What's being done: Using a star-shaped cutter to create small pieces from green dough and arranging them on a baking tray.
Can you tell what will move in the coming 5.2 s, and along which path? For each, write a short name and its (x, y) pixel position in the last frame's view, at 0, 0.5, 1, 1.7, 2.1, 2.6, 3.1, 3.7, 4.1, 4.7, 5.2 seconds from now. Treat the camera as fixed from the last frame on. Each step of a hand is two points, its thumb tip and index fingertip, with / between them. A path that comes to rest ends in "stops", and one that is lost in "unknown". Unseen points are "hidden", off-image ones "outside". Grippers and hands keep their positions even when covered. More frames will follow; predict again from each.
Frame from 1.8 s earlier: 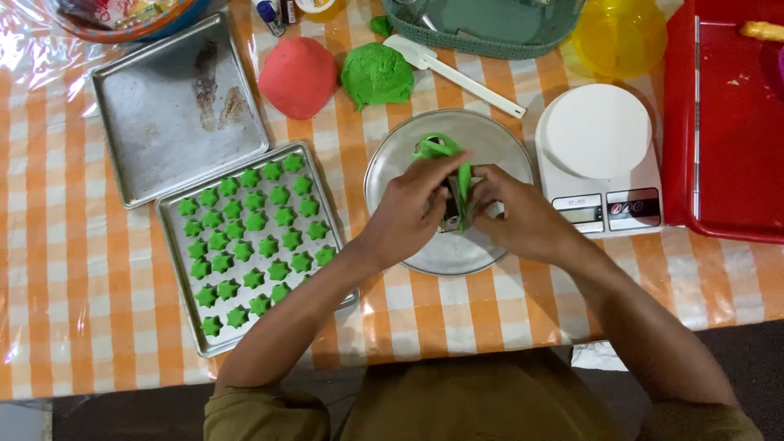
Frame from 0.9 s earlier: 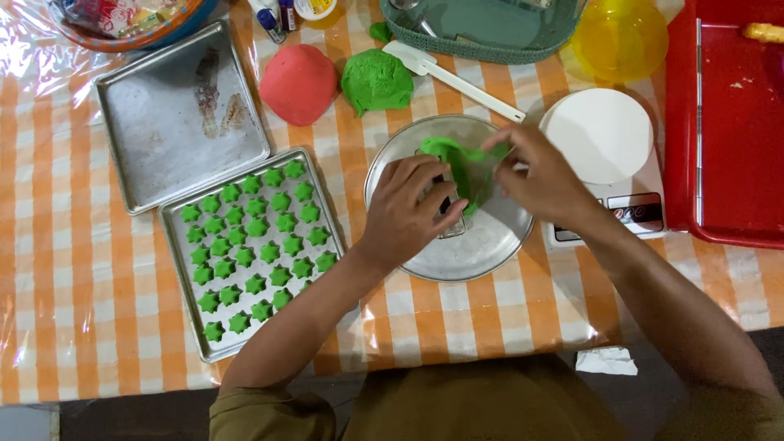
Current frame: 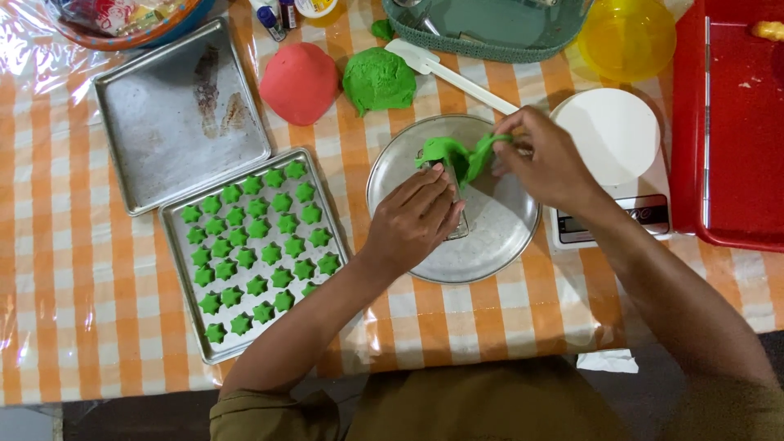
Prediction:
green dough scrap: (461, 154) (454, 133) (383, 106) (450, 139) (483, 131) (463, 136) (458, 131) (456, 129) (451, 105) (530, 84) (476, 90)
left hand: (465, 204)/(459, 190) (463, 201)/(457, 190) (462, 204)/(454, 190) (433, 164)/(426, 145) (467, 139)/(439, 100) (437, 122)/(443, 83) (463, 156)/(445, 90) (447, 136)/(438, 99) (444, 130)/(420, 87) (455, 146)/(464, 114) (446, 135)/(447, 98)
right hand: (496, 149)/(495, 135) (470, 116)/(484, 112) (368, 108)/(376, 92) (456, 136)/(448, 113) (431, 213)/(460, 38) (450, 159)/(455, 164) (466, 72)/(473, 158) (465, 66)/(454, 153) (454, 104)/(434, 65) (515, 24)/(491, 86) (460, 84)/(460, 42)

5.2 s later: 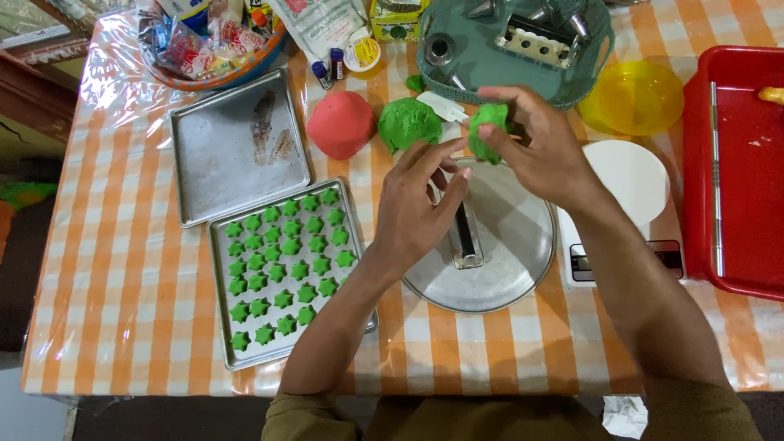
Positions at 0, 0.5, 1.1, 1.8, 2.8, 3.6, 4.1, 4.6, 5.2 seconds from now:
green dough scrap: (489, 131) (528, 135) (508, 162) (525, 168) stops
metal cutter with black handle: (463, 228) (463, 228) (463, 228) (458, 222) (468, 209) (475, 215) (481, 213) (480, 212) (484, 205)
left hand: (464, 168)/(467, 138) (467, 175)/(475, 154) (422, 249)/(420, 201) (430, 234)/(428, 191) (426, 240)/(426, 197) (441, 229)/(466, 211) (444, 229)/(471, 211) (453, 224)/(467, 212) (462, 219)/(473, 218)
right hand: (478, 128)/(480, 95) (511, 99)/(507, 78) (514, 172)/(502, 160) (454, 224)/(449, 179) (466, 211)/(458, 164) (476, 206)/(461, 170) (481, 201)/(467, 167) (476, 191)/(463, 159) (479, 183)/(469, 155)

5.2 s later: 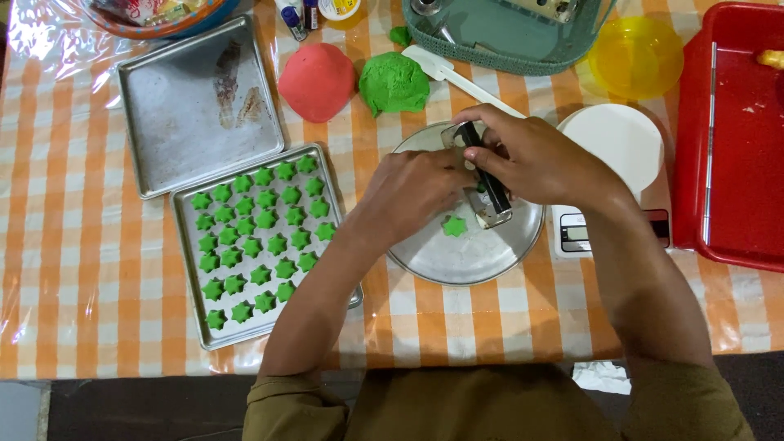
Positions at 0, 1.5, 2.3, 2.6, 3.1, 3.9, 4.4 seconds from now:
metal cutter with black handle: (480, 175) (481, 173) (492, 14) (488, 24) (517, 35) stops
left hand: (452, 189)/(464, 188) (405, 221)/(408, 212) (439, 254)/(409, 179) (441, 254)/(410, 180) (441, 263)/(460, 240) (417, 207)/(416, 190) (430, 160)/(428, 149)
right hand: (473, 150)/(461, 118) (483, 172)/(480, 129) (514, 14)/outside (498, 29)/(499, 19) (436, 165)/(440, 148) (447, 180)/(448, 162) (427, 172)/(433, 136)

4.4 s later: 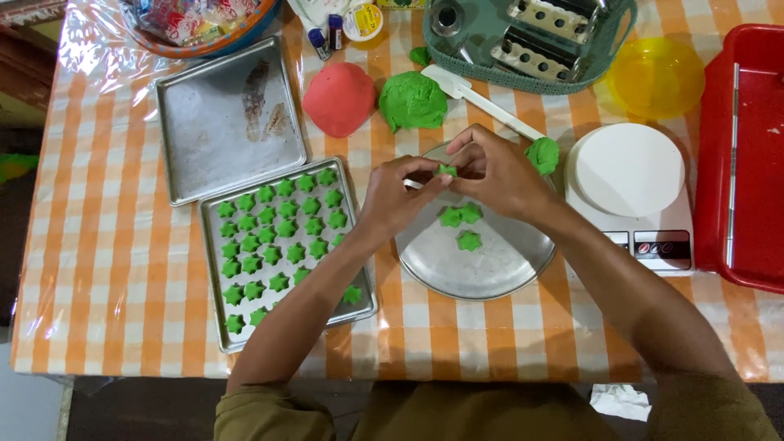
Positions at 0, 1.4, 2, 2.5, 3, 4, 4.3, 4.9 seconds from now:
green dough star: (447, 170) (302, 154) (289, 154) stops
green dough star: (470, 213) (471, 209) (433, 187) (262, 156) (268, 161) stops
green dough star: (451, 217) (451, 217) (451, 217) (451, 217) (451, 217) (338, 165) (246, 161) (249, 169)
left hand: (446, 176)/(445, 165) (317, 148)/(317, 143) (433, 198)/(431, 187) (259, 154)/(255, 154) (268, 145)/(263, 145) (329, 166)/(329, 161) (238, 156)/(232, 156) (248, 152)/(248, 149)
right hand: (443, 187)/(450, 152) (476, 216)/(470, 200) (440, 201)/(436, 178) (451, 191)/(444, 177) (471, 212)/(460, 200) (435, 196)/(432, 179) (458, 203)/(454, 194) (474, 254)/(466, 240)

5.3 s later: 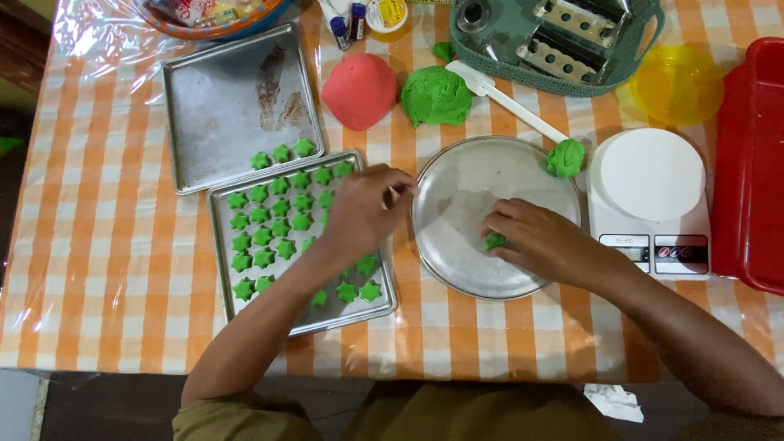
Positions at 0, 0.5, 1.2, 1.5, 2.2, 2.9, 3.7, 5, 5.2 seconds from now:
green dough scrap: (565, 158) (565, 158) (565, 158) (565, 158) (565, 158) (567, 160) (706, 104) (690, 127) (678, 132)
green dough star: (494, 241) (460, 177) (229, 154) (243, 166) stops
left hand: (411, 192)/(418, 188) (460, 193)/(452, 179) (226, 156)/(223, 151) (237, 165)/(232, 159) (245, 164)/(232, 159) (529, 189)/(534, 171) (603, 272)/(631, 249) (576, 346)/(613, 325) (561, 337)/(611, 320)
right hand: (494, 254)/(489, 238) (461, 189)/(465, 170) (477, 190)/(467, 184) (505, 179)/(494, 171) (583, 131)/(581, 114) (566, 173)/(561, 144) (669, 128)/(702, 90) (658, 149)/(684, 111) (652, 154)/(677, 114)

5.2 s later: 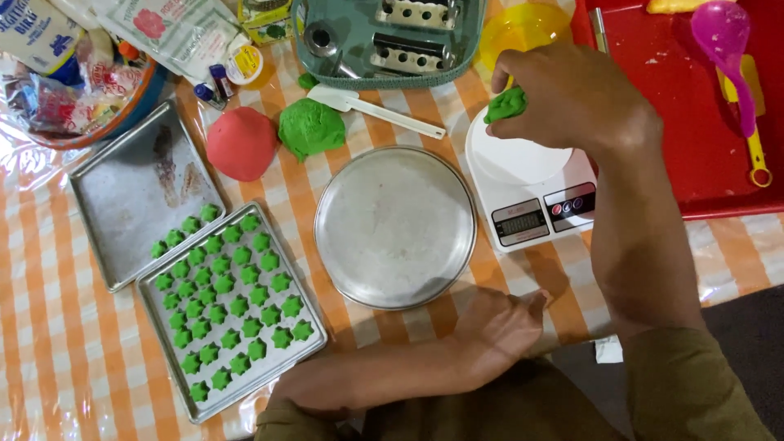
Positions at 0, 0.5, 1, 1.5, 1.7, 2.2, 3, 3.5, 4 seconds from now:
green dough scrap: (505, 105) (528, 105) (528, 126) (526, 133) stops
white spatula: (377, 111) (377, 111) (377, 111) (377, 111) (377, 111) (377, 111) (363, 88) (370, 124) (360, 140)
left hand: (493, 322)/(535, 291) (493, 327)/(543, 288) (503, 326)/(552, 283) (507, 325)/(556, 281) (514, 340)/(556, 275) (422, 221)/(405, 206) (337, 144)/(322, 148) (336, 155)/(327, 171) (329, 179)/(330, 183)
right hand: (493, 132)/(504, 87) (514, 131)/(532, 89) (520, 145)/(540, 112) (516, 95)/(547, 53) (510, 107)/(536, 64) (464, 126)/(476, 87) (381, 108)/(381, 89) (378, 125)/(378, 130) (366, 139)/(368, 151)

